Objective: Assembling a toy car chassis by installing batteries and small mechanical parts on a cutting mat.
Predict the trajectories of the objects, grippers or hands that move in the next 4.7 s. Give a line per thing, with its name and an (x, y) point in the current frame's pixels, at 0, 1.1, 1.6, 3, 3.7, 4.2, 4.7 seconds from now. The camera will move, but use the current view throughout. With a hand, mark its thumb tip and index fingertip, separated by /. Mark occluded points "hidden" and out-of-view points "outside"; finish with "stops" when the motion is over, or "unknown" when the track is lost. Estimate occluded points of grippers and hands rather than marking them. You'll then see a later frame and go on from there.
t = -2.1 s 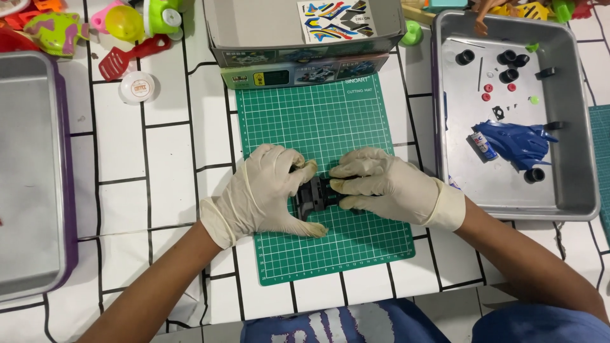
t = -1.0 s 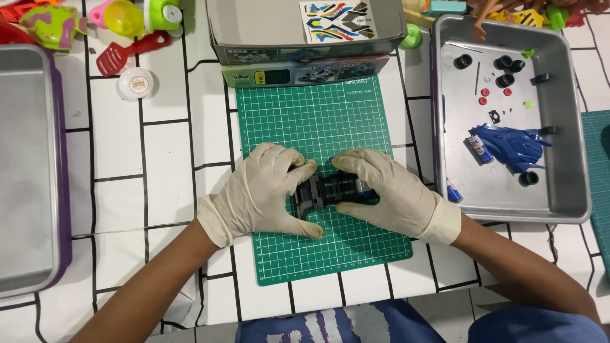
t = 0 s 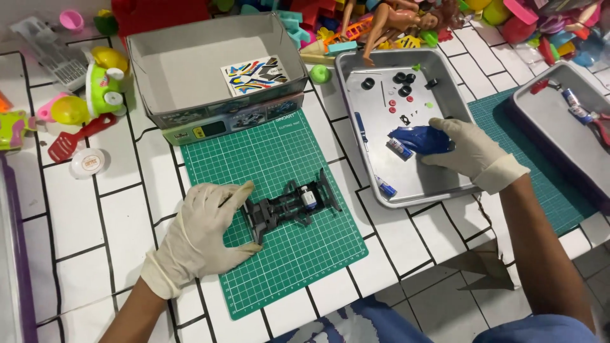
blue car body shell: (423, 140) (407, 149) stops
black toy wheel: (446, 162) (446, 162) (446, 162) (266, 188) (275, 202) (278, 203) (279, 208)
left hand: (265, 248)/(251, 183) (266, 242)/(248, 180) (265, 243)/(249, 180) (258, 195)/(258, 195) (271, 200)/(261, 176) (275, 211)/(261, 185) (260, 221)/(260, 192)
right hand: (425, 159)/(430, 125) (455, 137)/(445, 127) (456, 148)/(451, 137) (263, 201)/(259, 187) (276, 204)/(275, 185) (277, 203)/(280, 189) (289, 216)/(280, 203)

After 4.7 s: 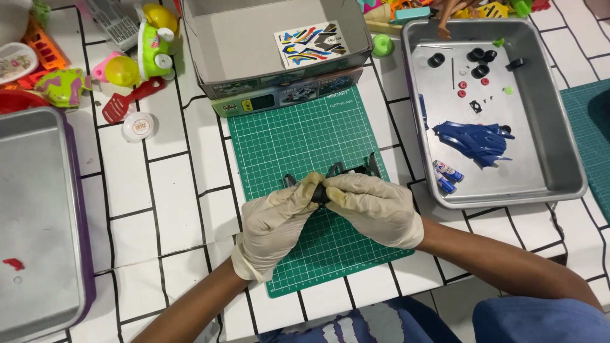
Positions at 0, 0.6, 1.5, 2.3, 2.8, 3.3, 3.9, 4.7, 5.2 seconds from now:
black toy wheel: (320, 193) (320, 195) (313, 195) (382, 165) (520, 138) stops
black toy wheel: (480, 71) (480, 71) (480, 71) (480, 71) (480, 71) (480, 71) (480, 73) (302, 188) (307, 197)
left hand: (302, 207)/(305, 175) (312, 199)/(302, 167) (320, 196)/(307, 178) (301, 182)/(287, 178) (293, 184)/(286, 184) (293, 187)/(287, 172) (296, 186)/(290, 174) (314, 192)/(296, 172) (311, 204)/(301, 180)
right hand: (334, 205)/(325, 190) (318, 199)/(322, 182) (313, 199)/(321, 186) (381, 169)/(384, 143) (517, 147)/(511, 132) (522, 76)/(519, 74) (481, 79)/(480, 63) (303, 202)/(308, 179) (311, 200)/(313, 181)

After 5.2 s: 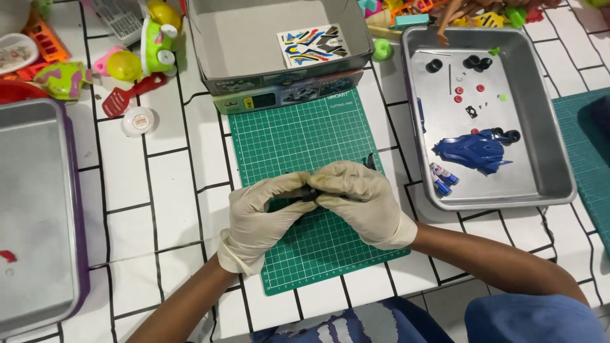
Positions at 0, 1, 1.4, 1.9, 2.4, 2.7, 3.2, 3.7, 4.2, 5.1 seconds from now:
black toy wheel: (309, 192) (312, 197) (310, 194) (314, 196) (311, 200) (313, 197) (472, 120) (487, 130) (502, 130) (502, 130)
left hand: (313, 199)/(303, 176) (305, 201)/(291, 167) (307, 202)/(292, 169) (309, 201)/(292, 168) (307, 200)/(290, 168) (309, 200)/(291, 168) (309, 201)/(301, 178) stops
right hand: (312, 196)/(314, 178) (320, 204)/(319, 182) (313, 203)/(319, 179) (311, 204)/(316, 181) (319, 199)/(314, 183) (310, 205)/(314, 187) (476, 130)/(465, 121) (501, 142)/(482, 132) (488, 58)/(478, 46) (482, 71)/(474, 62)

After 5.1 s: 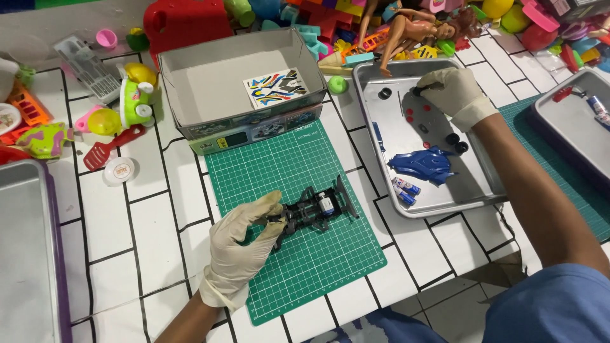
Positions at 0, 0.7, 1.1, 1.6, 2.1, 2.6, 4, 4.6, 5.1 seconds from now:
black toy wheel: (417, 91) (418, 92) (415, 93) (382, 95) (272, 217) (278, 214) (279, 216) (280, 218) (284, 224)
left hand: (284, 221)/(273, 201) (283, 221)/(273, 200) (285, 215)/(273, 199) (286, 218)/(272, 200) (281, 211)/(273, 195) (273, 220)/(271, 197) (282, 217)/(274, 203) (297, 229)/(274, 203) (287, 230)/(278, 214)
right hand: (427, 92)/(419, 85) (421, 94)/(419, 87) (420, 98)/(415, 91) (380, 106)/(394, 66) (283, 223)/(283, 203) (279, 219)/(289, 202) (283, 222)/(291, 207) (285, 221)/(291, 207) (293, 236)/(295, 217)

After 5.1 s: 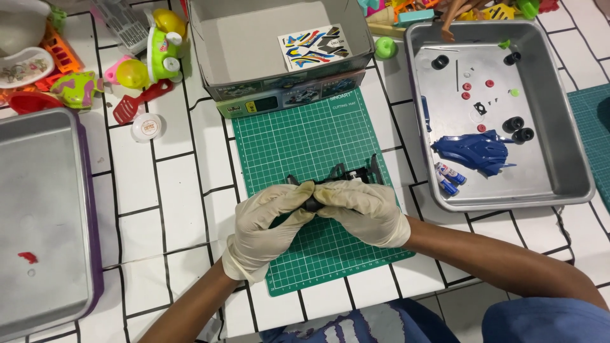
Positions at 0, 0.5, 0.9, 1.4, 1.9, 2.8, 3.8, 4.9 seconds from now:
left hand: (313, 210)/(306, 192) (309, 211)/(303, 189) (320, 218)/(304, 190) (313, 212)/(304, 186) (304, 207)/(303, 183) (313, 209)/(302, 192) (294, 201)/(289, 188) (298, 193)/(292, 172)
right hand: (319, 215)/(322, 196) (309, 214)/(317, 185) (314, 211)/(323, 189) (314, 214)/(320, 196) (311, 213)/(315, 200) (336, 215)/(325, 200) (460, 154)/(460, 124) (515, 58)/(499, 55)

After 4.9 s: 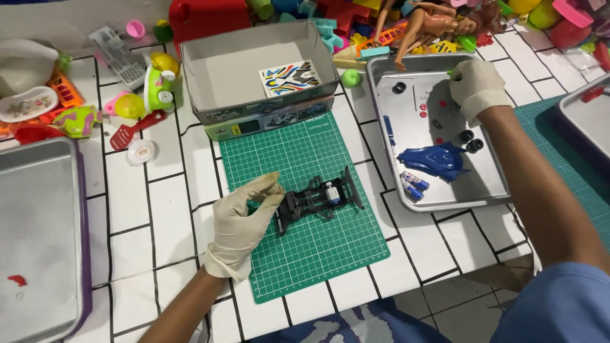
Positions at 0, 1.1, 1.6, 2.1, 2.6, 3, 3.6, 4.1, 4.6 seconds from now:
black toy wheel: (456, 77) hidden (447, 97) stops
black toy wheel: (398, 88) (407, 78) (295, 195) (298, 188) (292, 197) hidden hidden hidden (294, 201)
left hand: (280, 196)/(274, 177) (288, 194)/(277, 180) (302, 202)/(287, 174) (298, 198)/(285, 181) (290, 202)/(280, 188) (290, 198)/(278, 187) (288, 200)/(280, 187) (299, 205)/(285, 186) (288, 205)/(278, 196)
right hand: (462, 81)/(450, 79) (409, 85)/(407, 70) (296, 204)/(294, 183) (296, 195)/(298, 172) (294, 204)/(294, 188) (294, 199)/(290, 180) (288, 202)/(288, 188) (287, 206)/(295, 190) (301, 205)/(303, 176)

